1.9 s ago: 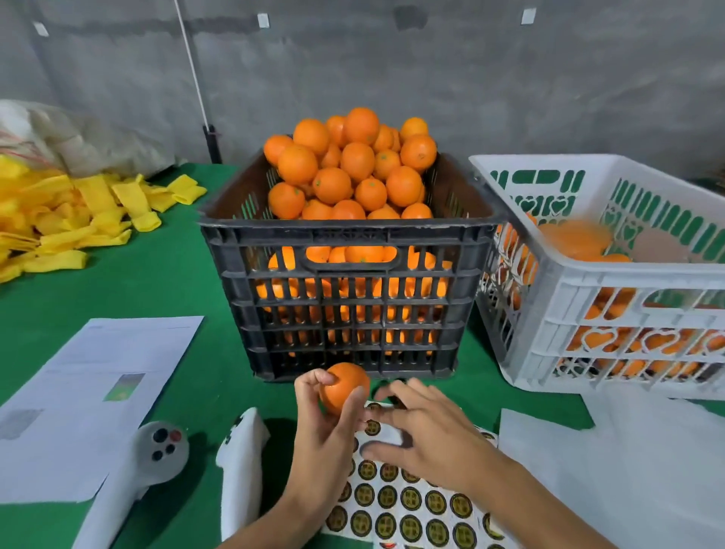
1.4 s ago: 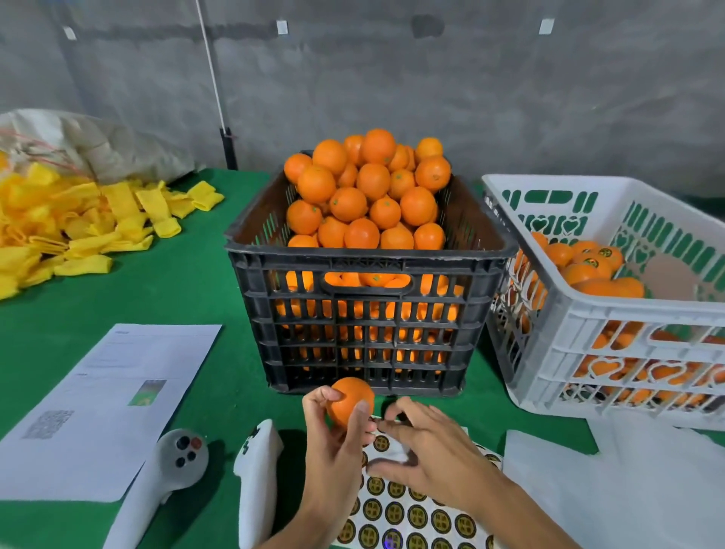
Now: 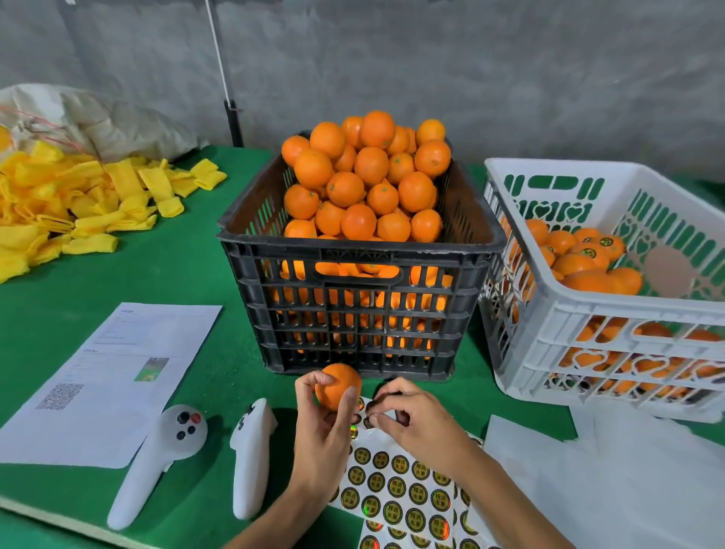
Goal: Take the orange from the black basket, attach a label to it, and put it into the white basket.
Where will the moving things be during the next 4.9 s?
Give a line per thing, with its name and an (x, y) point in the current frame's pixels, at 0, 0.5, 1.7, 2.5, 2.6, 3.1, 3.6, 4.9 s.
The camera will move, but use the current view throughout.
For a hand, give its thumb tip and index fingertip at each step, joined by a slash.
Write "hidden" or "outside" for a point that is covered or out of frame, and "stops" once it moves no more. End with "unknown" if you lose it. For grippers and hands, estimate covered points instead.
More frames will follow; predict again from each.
orange: (339, 386) (339, 385) (344, 386) (339, 384) (339, 384) (350, 387) (381, 289) (566, 271)
round sticker: hidden hidden hidden (371, 406) (370, 408) (368, 381) hidden hidden
left hand: (350, 392)/(335, 384) (351, 386)/(332, 380) (355, 393)/(337, 381) (351, 390)/(334, 383) (352, 389)/(334, 382) (366, 399)/(341, 384) (403, 320)/(380, 285) (333, 248)/(322, 242)
right hand: (369, 416)/(366, 415) (367, 422)/(365, 418) (366, 442)/(366, 413) (368, 411)/(366, 395) (371, 409)/(367, 400) (378, 381)/(368, 373) (413, 310)/(418, 273) (439, 245)/(430, 240)

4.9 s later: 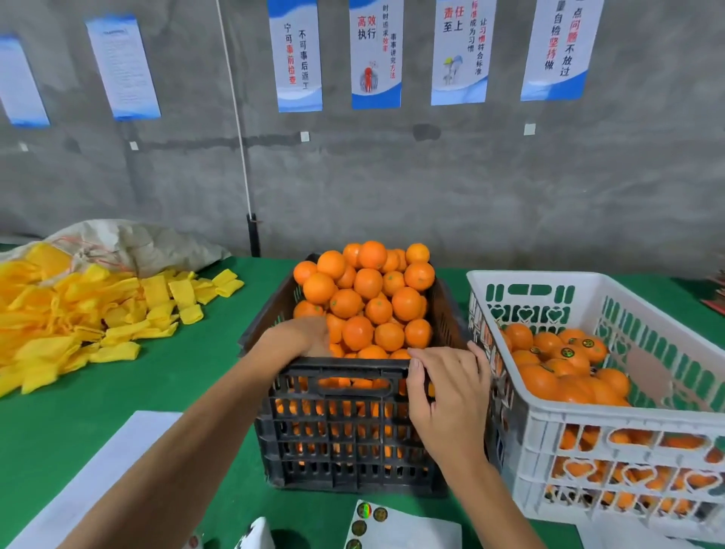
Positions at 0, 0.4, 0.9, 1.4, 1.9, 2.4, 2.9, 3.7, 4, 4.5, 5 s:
orange: hidden (372, 400) (341, 491) (355, 498) (363, 506) (362, 503) (360, 501) (363, 504) (365, 505) stops
sheet of round stickers: (401, 535) (401, 535) outside outside outside outside outside outside outside outside outside
round sticker: (379, 514) (379, 514) (379, 514) (386, 522) (393, 530) (399, 538) (391, 522) (395, 535) (395, 538) (395, 535) hidden
left hand: (333, 359)/(324, 352) (380, 412)/(371, 368) (346, 485)/(339, 467) (353, 490)/(351, 472) (361, 497)/(363, 474) (362, 496)/(359, 472) (359, 498)/(357, 473) (363, 500)/(363, 477) (364, 498)/(363, 477) (375, 509)/(372, 482) (373, 503)/(372, 479)
right hand: (419, 360)/(413, 354) (376, 415)/(383, 369) (374, 547)/(382, 497) (371, 530)/(373, 516) (386, 520)/(392, 535) outside/(403, 525) (400, 527)/(379, 502) (408, 541)/(382, 518) (401, 540)/(386, 523) (402, 534)/(396, 536) (388, 497)/(390, 503)

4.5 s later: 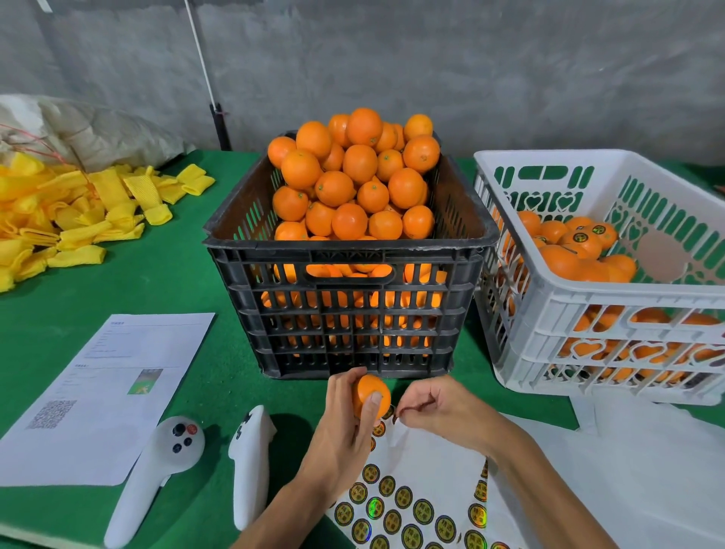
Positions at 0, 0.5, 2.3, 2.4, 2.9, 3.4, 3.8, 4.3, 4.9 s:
orange: hidden hidden hidden (392, 231) (383, 329) (345, 395) (355, 402) stops
left hand: (376, 395)/(371, 372) (373, 391)/(371, 369) (397, 273)/(385, 255) (423, 242)/(409, 215) (435, 356)/(394, 300) (369, 389)/(348, 380) (380, 404)/(352, 384) (386, 409)/(355, 388) (390, 411)/(358, 389)
right hand: (402, 415)/(396, 417) (389, 385)/(391, 389) (453, 292)/(490, 241) (454, 285)/(484, 236) (401, 367)/(415, 314) (368, 428)/(390, 374) (381, 423)/(369, 400) (383, 415)/(375, 414) (383, 416)/(377, 415)

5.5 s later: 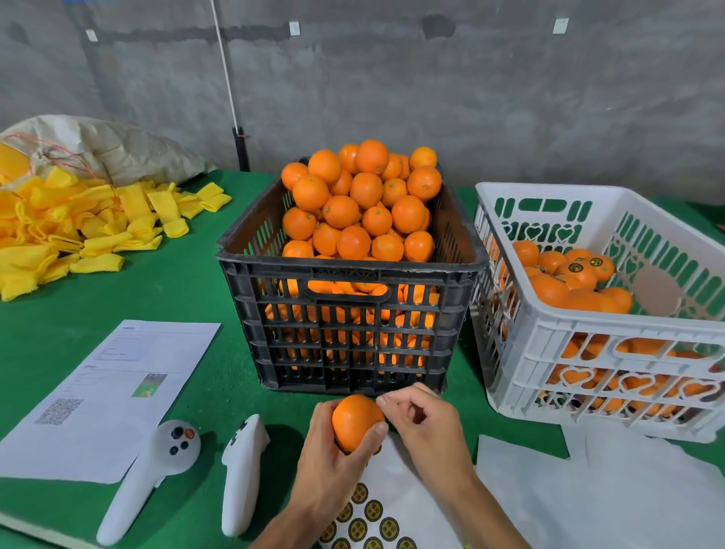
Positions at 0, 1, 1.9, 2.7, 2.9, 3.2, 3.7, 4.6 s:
orange: (358, 422) (497, 265) (566, 267) stops
orange: hidden hidden hidden (437, 183) (417, 191) (356, 357) (344, 400) (343, 398)
sheet of round stickers: (387, 509) (387, 509) (387, 509) (387, 509) (387, 509) (387, 509) (375, 478) (384, 497)
left hand: (384, 427)/(356, 406) (493, 237)/(491, 232) (414, 296)/(423, 274) (449, 207)/(443, 171) (446, 211)/(414, 167) (378, 370)/(341, 339) (362, 400)/(335, 383) (353, 395)/(336, 384)
right hand: (380, 400)/(379, 407) (490, 274)/(563, 220) (472, 342)/(467, 319) (463, 346)/(461, 325) (432, 359)/(420, 348) (381, 419)/(363, 400) (356, 425)/(363, 406) (365, 437)/(367, 423)

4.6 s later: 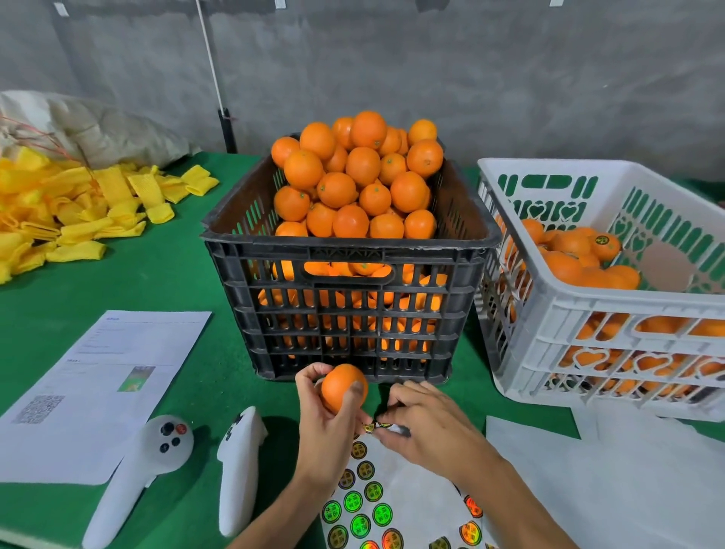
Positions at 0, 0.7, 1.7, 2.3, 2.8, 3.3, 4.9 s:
orange: (344, 387) (344, 388) (342, 388) (345, 388) (346, 389) (362, 397) hidden
sheet of round stickers: (394, 494) (397, 498) (398, 491) (397, 492) (396, 493) (408, 452) (408, 452)
round sticker: (383, 423) (384, 424) (378, 410) (381, 417) (380, 414) (393, 381) hidden
left hand: (355, 384)/(337, 373) (356, 385)/(337, 373) (350, 383)/(335, 371) (353, 383)/(338, 371) (354, 385)/(341, 373) (383, 398)/(359, 372) unknown
right hand: (369, 427)/(370, 412) (376, 434)/(384, 426) (383, 411)/(370, 400) (384, 419)/(374, 409) (382, 409)/(378, 411) (399, 373)/(397, 386) (474, 308)/(475, 271)

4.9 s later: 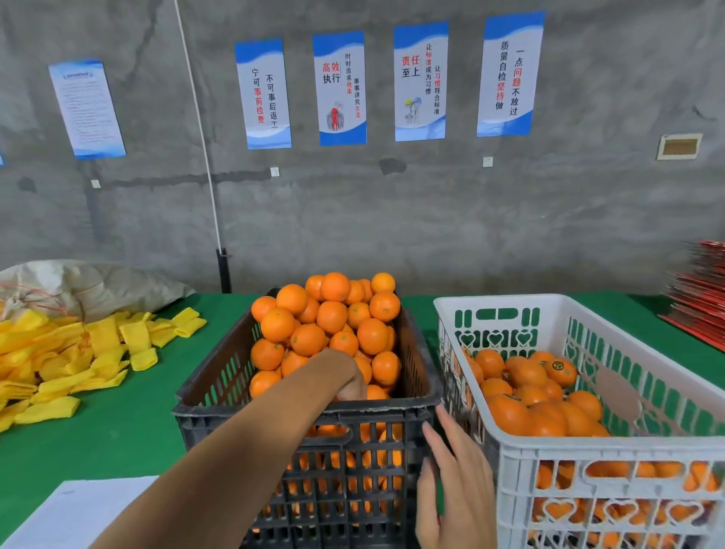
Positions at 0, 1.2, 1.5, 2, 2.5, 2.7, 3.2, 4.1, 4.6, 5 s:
orange: hidden (386, 366) (361, 360) outside outside outside stops
right hand: (427, 464)/(426, 423) (418, 493)/(419, 448) (387, 514)/(381, 466) outside outside/(339, 541) outside outside outside outside outside

